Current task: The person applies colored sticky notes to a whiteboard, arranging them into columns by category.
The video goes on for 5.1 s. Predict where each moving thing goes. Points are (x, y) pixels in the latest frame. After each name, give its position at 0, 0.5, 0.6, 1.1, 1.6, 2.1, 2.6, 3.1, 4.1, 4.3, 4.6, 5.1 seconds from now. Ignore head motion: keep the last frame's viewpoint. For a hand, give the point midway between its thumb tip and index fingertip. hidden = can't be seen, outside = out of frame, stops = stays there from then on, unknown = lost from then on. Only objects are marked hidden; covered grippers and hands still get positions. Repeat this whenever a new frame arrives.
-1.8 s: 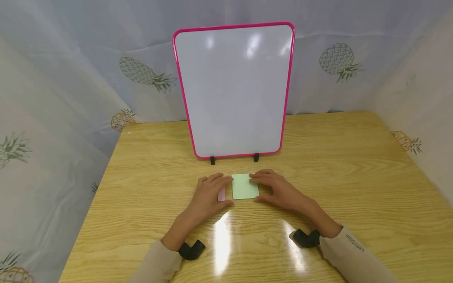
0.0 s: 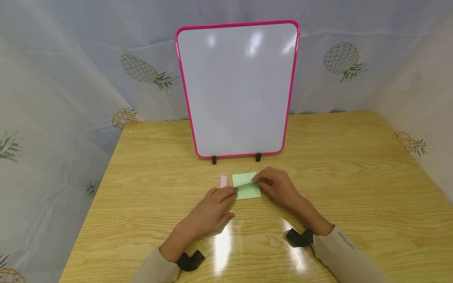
green square sticky note: (245, 180) (244, 177) (244, 177) (245, 176) (245, 176) (246, 174) (248, 166) (250, 164) (239, 153) (234, 147) (226, 138) (223, 128)
left hand: (236, 206) (237, 208) (238, 208) (239, 207) (239, 208) (240, 207) (240, 208) (240, 208) (229, 188) (218, 177) (206, 165) (205, 163)
right hand: (256, 184) (255, 177) (255, 176) (256, 174) (256, 174) (258, 170) (262, 164) (265, 162) (256, 155) (250, 149) (243, 140) (238, 136)

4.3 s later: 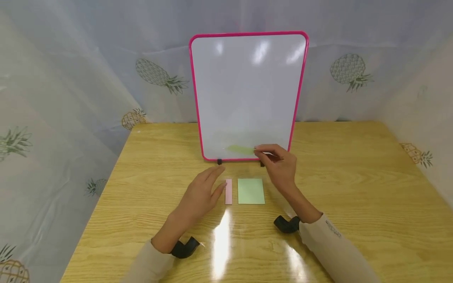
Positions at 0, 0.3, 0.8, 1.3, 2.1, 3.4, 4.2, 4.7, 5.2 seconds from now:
green square sticky note: (241, 149) (235, 140) (232, 131) (231, 120) (219, 98) (217, 92) stops
left hand: (224, 178) (214, 167) (212, 164) (209, 159) (207, 114) (218, 98) (218, 96) unknown
right hand: (257, 152) (251, 143) (246, 139) (242, 133) (228, 106) (225, 99) stops

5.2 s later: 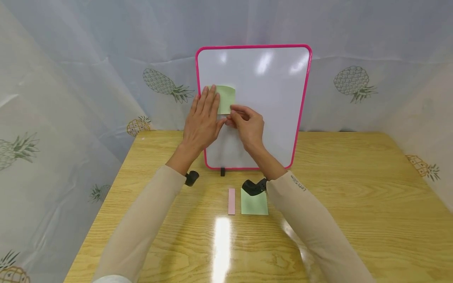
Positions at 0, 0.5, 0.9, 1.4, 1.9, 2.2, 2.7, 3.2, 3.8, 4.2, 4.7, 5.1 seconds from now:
right hand: (230, 108) (225, 101) (214, 103) (216, 103) unknown

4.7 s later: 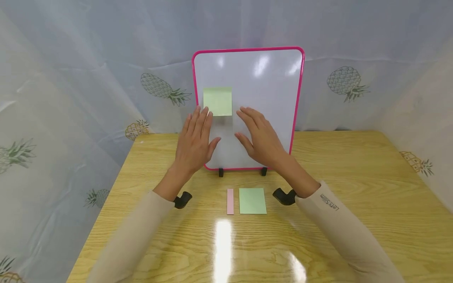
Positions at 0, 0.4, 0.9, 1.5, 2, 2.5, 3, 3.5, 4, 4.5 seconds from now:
left hand: (214, 125) (216, 145) (222, 171) (227, 193) (234, 202) (238, 212) (239, 216) (239, 221) (243, 226) (245, 225)
right hand: (237, 123) (243, 150) (249, 179) (253, 200) (257, 209) (257, 211) (260, 210) (262, 211) (262, 209) (263, 204)

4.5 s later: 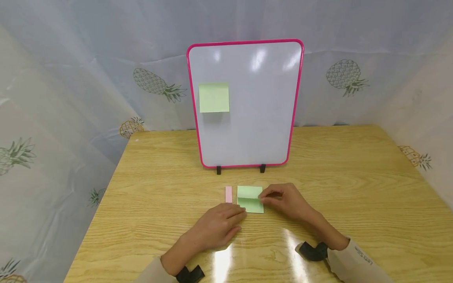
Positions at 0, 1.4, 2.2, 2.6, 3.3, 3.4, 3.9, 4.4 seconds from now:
green square sticky note: (249, 194) (253, 184) (254, 180) (256, 176) (261, 168) (259, 167) (246, 162) (239, 152)
right hand: (262, 203) (266, 183) (268, 178) (271, 175) (277, 169) (275, 168) (263, 166) (254, 161)

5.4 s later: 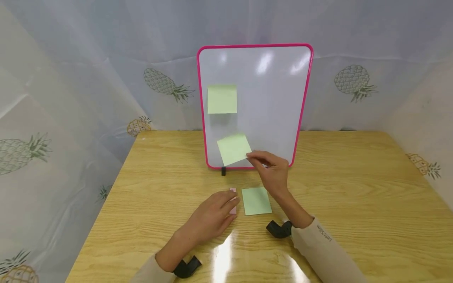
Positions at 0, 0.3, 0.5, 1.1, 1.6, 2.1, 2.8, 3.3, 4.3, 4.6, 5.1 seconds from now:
green square sticky note: (234, 149) (232, 144) (232, 144) (227, 138) (223, 140) stops
left hand: (238, 210) (236, 209) (236, 207) (221, 172) (221, 149) (225, 148) (226, 146) unknown
right hand: (248, 158) (246, 156) (246, 153) (237, 148) (231, 150) stops

